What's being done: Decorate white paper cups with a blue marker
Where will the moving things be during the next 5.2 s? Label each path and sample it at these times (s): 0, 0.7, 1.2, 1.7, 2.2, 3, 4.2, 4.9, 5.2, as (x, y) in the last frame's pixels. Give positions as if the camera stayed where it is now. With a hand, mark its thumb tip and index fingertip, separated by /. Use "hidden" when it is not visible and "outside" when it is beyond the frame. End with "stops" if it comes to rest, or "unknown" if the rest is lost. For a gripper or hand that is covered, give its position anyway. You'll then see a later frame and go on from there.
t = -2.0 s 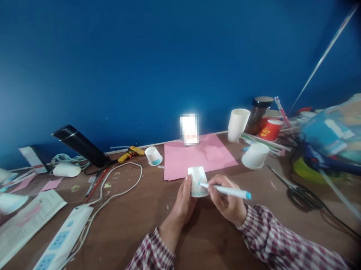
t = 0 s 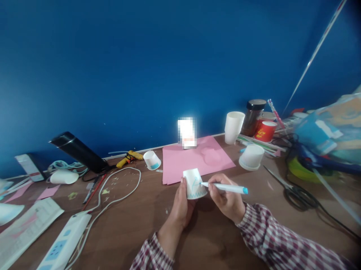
white paper cup with blue line pattern: (194, 184) (194, 184) (195, 185) (194, 184) (196, 184) (198, 185) (201, 188) stops
white marker with blue end: (224, 187) (225, 189) (225, 187) (226, 195) (223, 195) stops
left hand: (183, 176)/(196, 179) (183, 176)/(197, 179) (185, 177)/(197, 178) (185, 177)/(195, 181) (187, 179)/(197, 182) (190, 181)/(197, 184) (194, 182)/(202, 181) stops

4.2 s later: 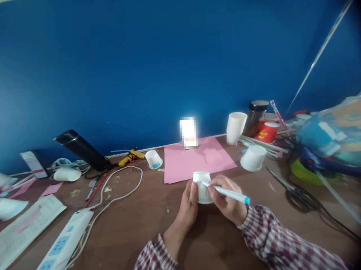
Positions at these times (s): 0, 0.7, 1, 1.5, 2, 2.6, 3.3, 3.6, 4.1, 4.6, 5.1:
white paper cup with blue line pattern: (202, 187) (203, 187) (203, 187) (203, 187) (203, 187) (203, 187) (198, 182) (196, 182) (195, 180) (196, 182) (197, 183)
white marker with blue end: (227, 193) (227, 192) (226, 192) (228, 192) (229, 190) (232, 191) (228, 181) (226, 181) (232, 181) (230, 181) (230, 185)
left hand: (196, 181)/(203, 180) (195, 181)/(204, 181) (197, 181)/(204, 180) (196, 180)/(204, 182) (196, 181)/(204, 181) (195, 180)/(203, 183) (188, 176)/(199, 175) (187, 175)/(197, 175) (186, 173)/(197, 174) (186, 174)/(200, 175) (186, 174)/(202, 176)
right hand: (211, 185)/(210, 187) (211, 185)/(211, 187) (211, 185)/(210, 187) (212, 185)/(211, 188) (213, 183)/(212, 186) (215, 184)/(214, 187) (217, 174)/(215, 170) (215, 174)/(213, 171) (218, 177)/(215, 177) (216, 178)/(215, 180) (214, 181)/(213, 180)

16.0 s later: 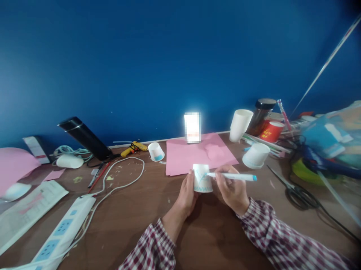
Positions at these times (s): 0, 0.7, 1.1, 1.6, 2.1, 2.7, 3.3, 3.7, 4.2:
white marker with blue end: (232, 176) (234, 177) (230, 183) (228, 181) stops
right hand: (216, 172)/(216, 174) (217, 172)/(217, 175) (214, 177)/(213, 177) (213, 178)/(212, 178) stops

